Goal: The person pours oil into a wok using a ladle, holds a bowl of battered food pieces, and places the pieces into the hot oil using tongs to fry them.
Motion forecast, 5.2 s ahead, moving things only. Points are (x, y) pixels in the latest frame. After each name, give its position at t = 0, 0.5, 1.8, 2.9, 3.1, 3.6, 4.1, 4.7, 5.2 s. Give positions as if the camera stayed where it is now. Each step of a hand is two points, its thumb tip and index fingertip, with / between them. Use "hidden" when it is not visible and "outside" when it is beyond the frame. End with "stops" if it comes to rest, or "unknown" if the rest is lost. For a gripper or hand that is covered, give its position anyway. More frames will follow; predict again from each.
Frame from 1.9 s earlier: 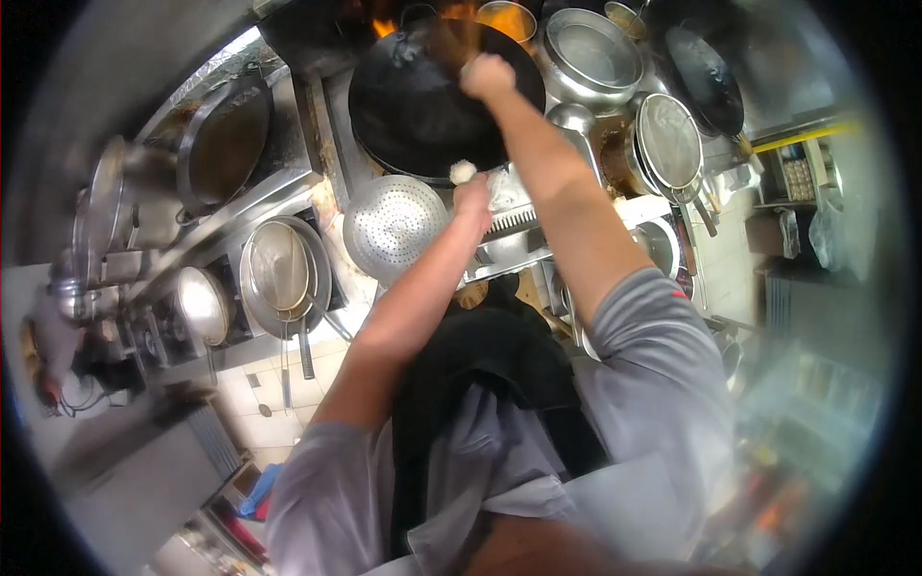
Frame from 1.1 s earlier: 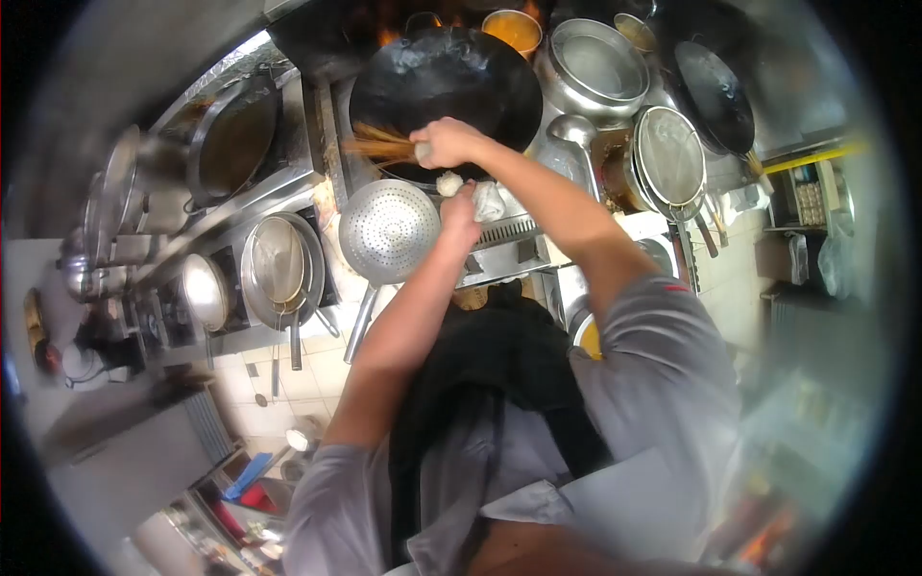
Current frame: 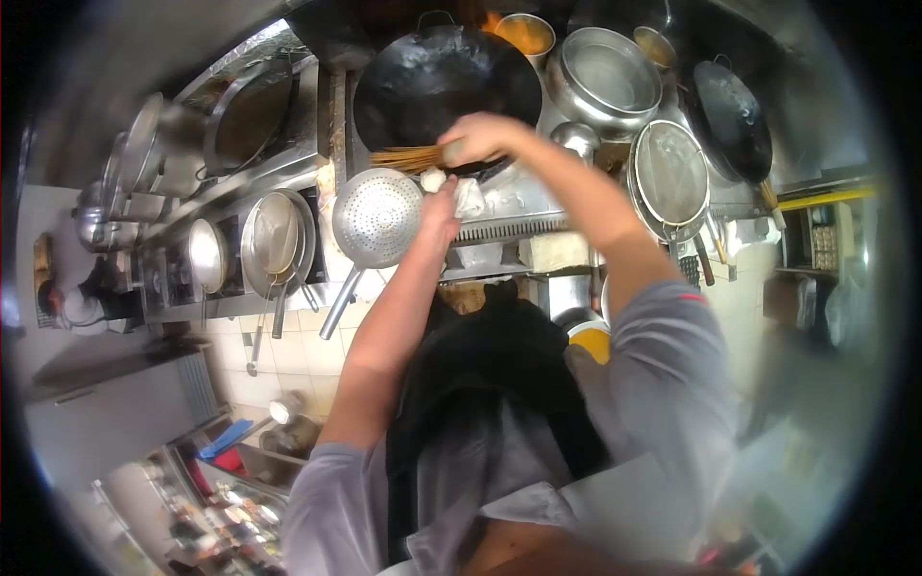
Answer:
bamboo wok brush: (415, 157) (423, 104) (550, 206) stops
white folded cloth: (464, 197) (465, 198) (499, 288) (685, 246) (664, 231) (497, 229) (377, 267) (390, 284) (410, 263)
stacked mesh strainers: (671, 173) (671, 173) (671, 173) (733, 155) (724, 128) (592, 88) (422, 102) (418, 111) (443, 109)
long steel ladle: (585, 161) (585, 161) (585, 161) (585, 161) (585, 161) (585, 193) (584, 174) (611, 160) (655, 229)
left hand: (452, 177)/(458, 180) (456, 178)/(456, 180) (513, 272)/(535, 277) (707, 248)/(702, 259) (689, 232)/(686, 246) (513, 229)/(522, 231) (391, 259)/(399, 243) (405, 267)/(410, 253) (420, 260)/(423, 241)
right hand: (458, 163)/(443, 149) (454, 127)/(459, 116) (661, 262)/(667, 264) (555, 416)/(559, 408) (553, 407)/(557, 399) (585, 311)/(587, 309) (578, 246)/(589, 255) (606, 263)/(599, 280) (641, 301)/(629, 320)

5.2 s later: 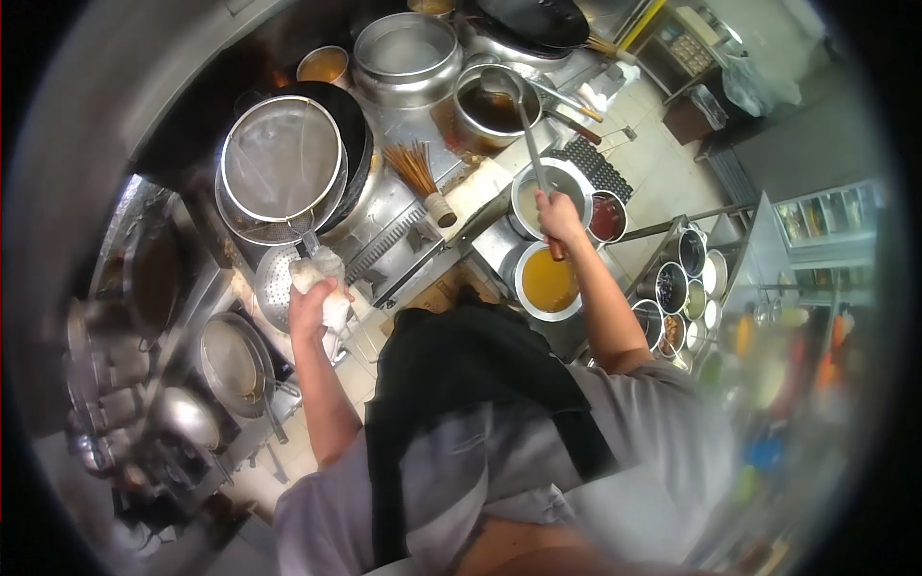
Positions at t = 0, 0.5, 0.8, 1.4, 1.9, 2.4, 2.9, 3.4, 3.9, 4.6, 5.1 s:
white folded cloth: (327, 291) (325, 294) (317, 289) (312, 283) (307, 272) (308, 252) (306, 247) (317, 240) (324, 253) (309, 258) (311, 254)
long steel ladle: (529, 141) (512, 139) (520, 137) (523, 131) (514, 124) (422, 136) (359, 160) (487, 120) (517, 138) (519, 137) (533, 135)
left hand: (331, 282)/(326, 268) (327, 283)/(330, 271) (321, 277)/(325, 266) (316, 268)/(322, 264) (312, 259)/(318, 259) (313, 243)/(320, 244) (311, 235)/(317, 236) (321, 226)/(327, 224) (328, 239)/(340, 240) (313, 245)/(322, 244) (315, 242)/(322, 238)
right hand: (537, 190)/(542, 213) (523, 158)/(521, 169) (530, 149)/(528, 158) (531, 146)/(530, 154) (517, 144)/(512, 154) (401, 177)/(389, 197) (342, 241)/(362, 257) (508, 209)/(516, 218) (536, 179)/(543, 196) (545, 153)/(537, 160) (553, 151)/(542, 157)

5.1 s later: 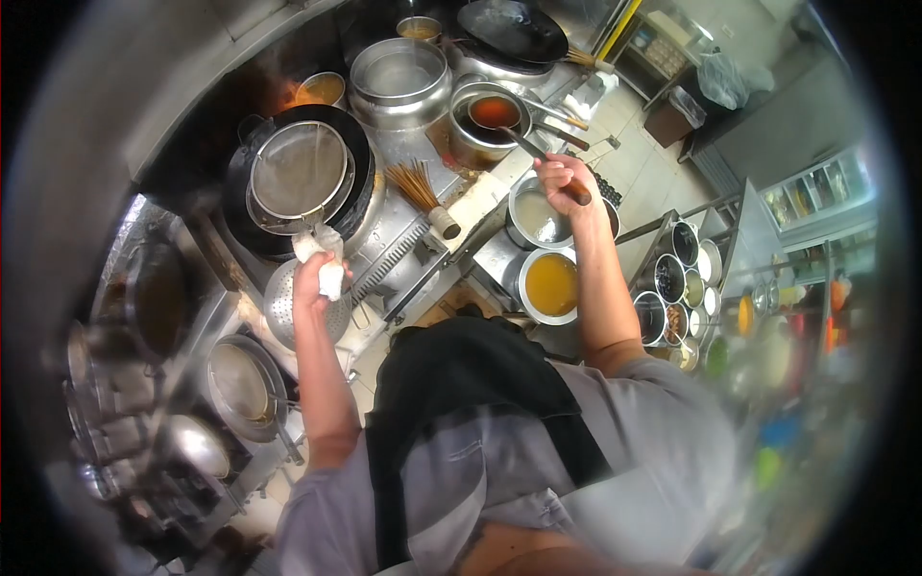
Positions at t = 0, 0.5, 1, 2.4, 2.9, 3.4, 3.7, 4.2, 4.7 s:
long steel ladle: (526, 145) (518, 137) (440, 134) (523, 152) (510, 152) (522, 147) (529, 142) (528, 144) (523, 135)
right hand: (549, 153)/(540, 159) (546, 146)/(538, 153) (484, 134)/(463, 148) (528, 183)/(534, 202) (523, 163)/(516, 172) (540, 155)/(530, 163) (550, 151)/(541, 156) (550, 152)/(540, 157) (550, 141)/(536, 146)

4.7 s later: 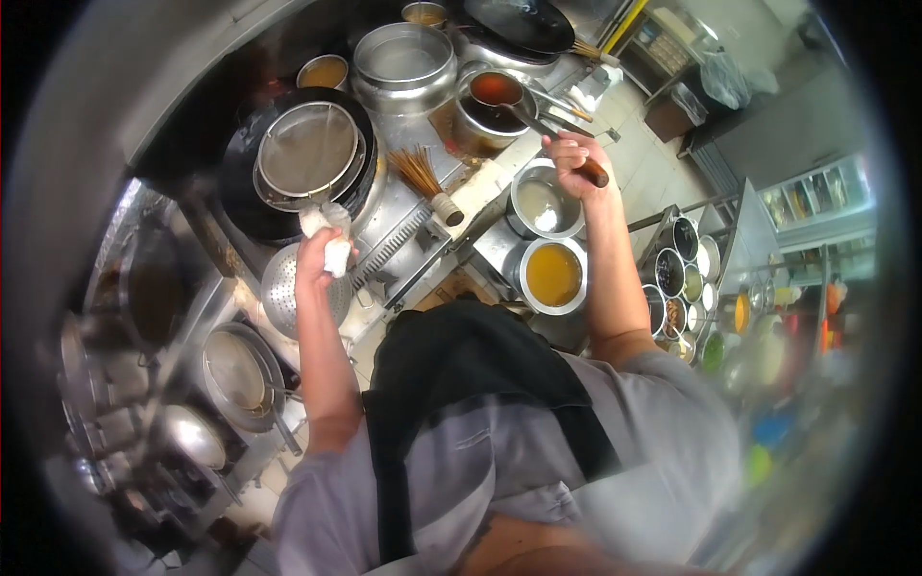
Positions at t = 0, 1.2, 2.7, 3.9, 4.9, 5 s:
white folded cloth: (333, 243) (337, 230) (311, 240) (312, 266) (319, 284) (329, 275)
stacked mesh strainers: (308, 151) (302, 164) (349, 166) (331, 173) (290, 172) (294, 170)
long steel ladle: (534, 124) (368, 157) (468, 174) stops
blue and white rag: hidden hidden (557, 566) (682, 407) (536, 80) (527, 87)
left hand: (335, 228)/(343, 229) (341, 216)/(345, 219) (360, 224)/(366, 223) (317, 245)/(333, 239) (322, 264)/(333, 257) (330, 255)/(336, 247)
right hand: (562, 131)/(549, 136) (402, 202)/(418, 200) (583, 446)/(571, 443) (682, 380)/(677, 352) (535, 89)/(537, 91) (524, 91)/(528, 97)

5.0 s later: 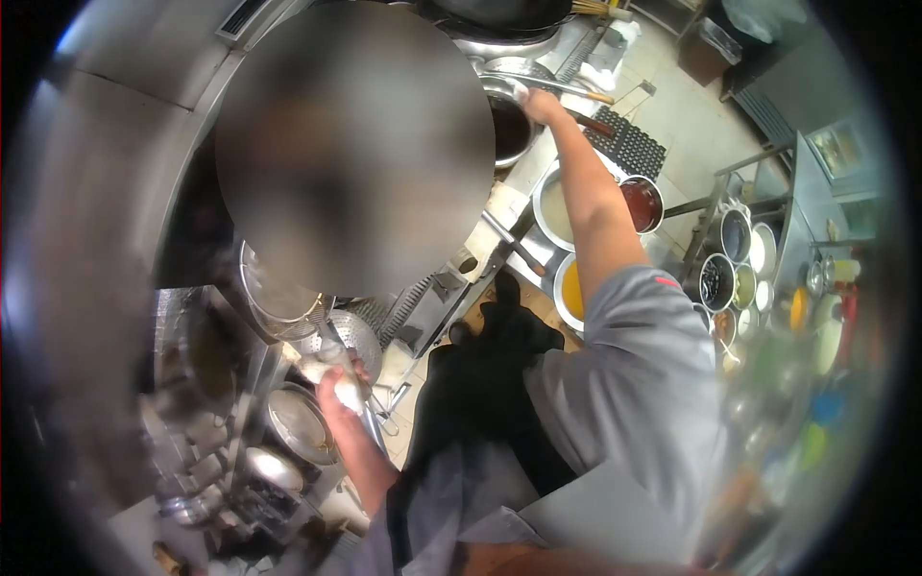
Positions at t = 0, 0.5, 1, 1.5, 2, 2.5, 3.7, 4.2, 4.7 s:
white folded cloth: (340, 383) (359, 370) (354, 370) (348, 364) (346, 343) (348, 328) (340, 331) stops
stacked mesh strainers: (281, 292) (285, 259) (282, 267) (284, 262) (296, 242) (302, 234) (304, 239) (301, 241) (298, 233)
steel oil pot: (507, 125) (485, 123) (480, 126) (469, 125) (418, 119) (323, 168) (303, 159) (297, 152) (295, 159)
blue and white rag: (520, 92) (527, 80) (522, 86) (503, 83) (445, 62) (319, 98) (260, 70) (260, 69) (307, 67)
left hand: (336, 369)/(343, 350) (351, 357)/(360, 340) (346, 356)/(360, 345) (343, 352)/(353, 344) (344, 334)/(350, 326) (344, 321)/(351, 318) (338, 324)/(347, 321) stops
right hand: (521, 93)/(529, 96) (519, 95)/(533, 101) (516, 101)/(526, 108) (506, 91)/(520, 92) (453, 66)/(472, 65) (318, 110)/(337, 97) (260, 124)/(263, 111) (250, 125)/(254, 111) (246, 139)/(250, 129)

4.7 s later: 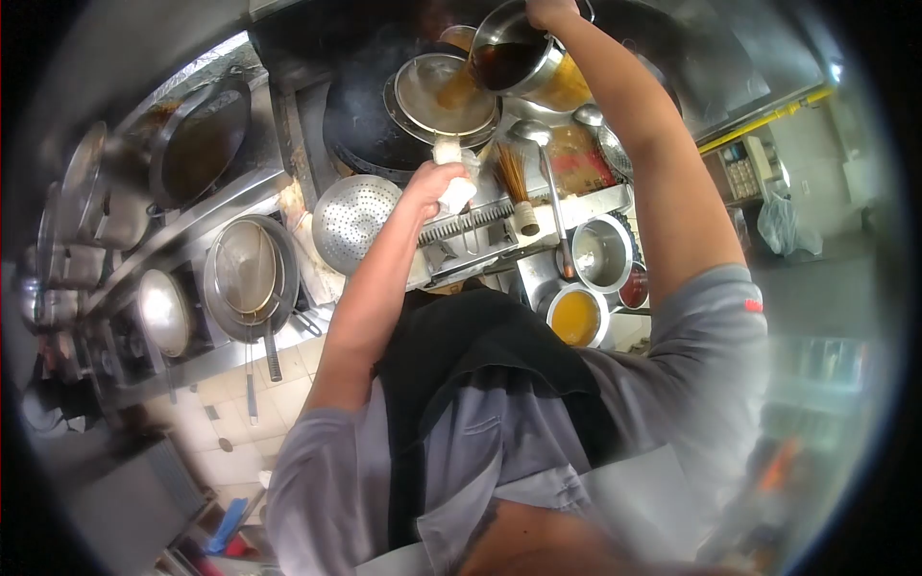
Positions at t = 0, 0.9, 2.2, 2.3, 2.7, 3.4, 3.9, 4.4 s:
white folded cloth: (454, 180) (456, 178) (539, 183) (553, 185) (604, 205) (510, 277) (506, 394) (500, 533)
stacked mesh strainers: (444, 96) (456, 88) (555, 94) (569, 100) (622, 139) (623, 151) stops
steel oil pot: (523, 53) (554, 68) (586, 153) (581, 158) (581, 158) (581, 158) (581, 158) hidden
blue and white rag: (589, 26) (618, 78) (631, 169) (646, 166) (694, 243) (649, 377) (550, 509) outside
left hand: (466, 173)/(470, 178) (467, 167)/(469, 171) (554, 180)/(547, 180) (568, 180)/(562, 181) (613, 200)/(611, 204) (522, 266)/(524, 268) (518, 399)/(511, 399) (496, 540)/(499, 535)
right hand: (539, 12)/(540, 10) (612, 48)/(617, 59) (637, 165)/(628, 175) (652, 165)/(646, 170) (703, 257)/(700, 244) (665, 373)/(666, 339) (557, 522)/(568, 504) outside

